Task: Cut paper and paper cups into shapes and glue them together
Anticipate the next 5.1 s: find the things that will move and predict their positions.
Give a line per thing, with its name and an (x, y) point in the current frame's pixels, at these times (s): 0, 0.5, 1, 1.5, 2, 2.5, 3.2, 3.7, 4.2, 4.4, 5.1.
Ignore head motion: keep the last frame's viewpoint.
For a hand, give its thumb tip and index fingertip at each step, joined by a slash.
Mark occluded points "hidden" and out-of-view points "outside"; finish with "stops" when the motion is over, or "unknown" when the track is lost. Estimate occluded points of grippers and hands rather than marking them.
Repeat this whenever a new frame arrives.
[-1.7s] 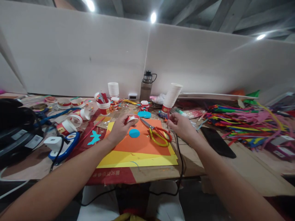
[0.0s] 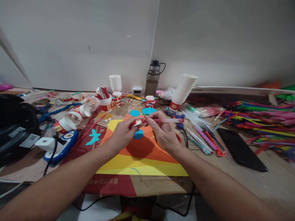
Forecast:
translucent pen with red ends: (165, 121) (164, 121) (164, 121) (164, 122) (164, 122) (165, 122) (161, 127) (160, 127) (166, 124) (174, 117) (175, 116)
right hand: (147, 118)/(148, 120) (146, 119)/(146, 121) (146, 120)/(147, 121) (146, 120)/(147, 121) (146, 121)/(147, 123) (147, 120)/(148, 122) (142, 124)/(143, 126) (142, 125)/(143, 126) (146, 122)/(147, 125) (154, 113)/(152, 114) (172, 128)/(169, 126)

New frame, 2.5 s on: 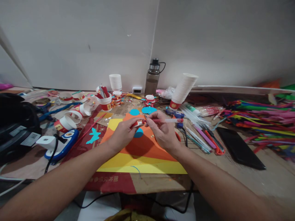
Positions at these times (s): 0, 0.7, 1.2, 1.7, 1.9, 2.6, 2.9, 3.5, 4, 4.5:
cut-down paper cup bottom: (139, 123) (139, 125) (138, 125) (139, 123) (137, 123) (135, 124) (134, 119) (130, 113) (137, 119) (135, 118)
translucent pen with red ends: (165, 121) (161, 126) (160, 126) (165, 123) (174, 116) (175, 115) (174, 116) (149, 122) (152, 124) (165, 125)
left hand: (137, 126)/(145, 120) (138, 127)/(145, 122) (138, 127)/(146, 121) (137, 126)/(144, 120) (141, 125)/(144, 119) (139, 121)/(140, 119) (135, 116)/(135, 114) (130, 110)/(129, 108) (140, 125)/(140, 116) (138, 119)/(136, 116)
right hand: (147, 119)/(148, 121) (142, 123)/(144, 125) (142, 124)/(143, 125) (146, 121)/(147, 123) (154, 112)/(152, 113) (172, 127)/(169, 125) (164, 116)/(160, 116) (131, 120)/(139, 110) (142, 123)/(141, 114) (151, 113)/(146, 109)

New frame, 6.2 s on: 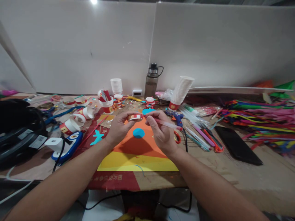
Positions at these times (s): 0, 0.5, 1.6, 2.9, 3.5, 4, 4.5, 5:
cut-down paper cup bottom: (136, 117) (135, 118) (136, 120) (136, 118) (135, 123) (141, 123) (141, 119) (146, 118)
translucent pen with red ends: (165, 123) (165, 123) (166, 125) (173, 122) (175, 128) (175, 130) (175, 132) hidden
left hand: (136, 120)/(139, 114) (136, 120)/(139, 115) (136, 122)/(141, 116) (138, 121)/(139, 116) (138, 119)/(138, 116) (140, 127)/(144, 117) (140, 120)/(142, 118) (135, 117)/(137, 113)
right hand: (149, 117)/(147, 117) (148, 117)/(146, 118) (149, 117)/(147, 120) (154, 113)/(151, 114) (173, 128)/(168, 127) (152, 125)/(146, 114) (143, 123)/(139, 117) (149, 117)/(146, 116)

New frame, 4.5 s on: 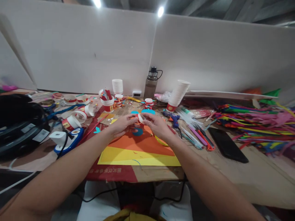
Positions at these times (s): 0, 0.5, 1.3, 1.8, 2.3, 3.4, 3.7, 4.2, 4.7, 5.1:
cut-down paper cup bottom: (141, 118) (146, 116) (148, 114) (137, 121) (138, 117) (130, 105) (130, 104) (126, 102) stops
scissors with yellow and red handles: (158, 136) (158, 136) (158, 136) (158, 136) (158, 136) (161, 128) (159, 118) (152, 126) (150, 128) (149, 129)
thin red paper cup ring: hidden (137, 118) (133, 122) hidden hidden (131, 125) stops
left hand: (140, 118)/(142, 117) (136, 115)/(137, 112) (135, 121)/(133, 116) (133, 109)/(142, 116) (132, 108)/(140, 113) (124, 102)/(132, 103) (124, 102)/(132, 101) (120, 98)/(127, 99) (120, 97)/(131, 97) (122, 98)/(131, 98)
right hand: (142, 121)/(139, 116) (148, 115)/(145, 115) (149, 115)/(145, 113) (141, 124)/(136, 113) (144, 120)/(141, 110) (158, 127)/(156, 122) (153, 124)/(150, 118) (145, 127)/(143, 126) (143, 129)/(141, 131) (143, 127)/(141, 129)

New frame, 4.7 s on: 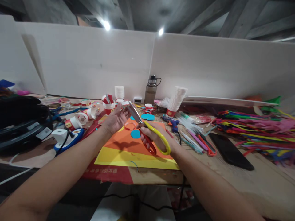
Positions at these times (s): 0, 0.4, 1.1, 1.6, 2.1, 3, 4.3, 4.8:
right hand: (140, 128)/(139, 131) (140, 126)/(139, 129) (139, 127)/(140, 132) (137, 129)/(139, 130) (138, 128)/(138, 130) (139, 134)/(136, 132) (139, 130)/(137, 133) (139, 130)/(137, 133)

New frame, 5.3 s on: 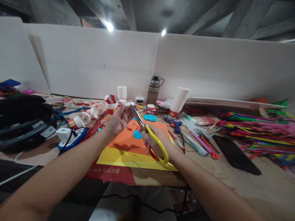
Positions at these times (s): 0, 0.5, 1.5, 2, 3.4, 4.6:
cut-down paper cup bottom: (129, 104) (129, 104) (131, 105) (131, 106) (129, 104) (127, 112)
left hand: (121, 100)/(132, 100) (123, 100)/(130, 101) (128, 104)/(132, 105) (128, 104)/(132, 106) (125, 102)/(131, 107) (130, 105)/(129, 109)
right hand: (141, 133)/(140, 135) (139, 133)/(140, 136) (141, 130)/(143, 138) (141, 130)/(142, 138) (138, 134)/(139, 136) (149, 129)/(147, 123)

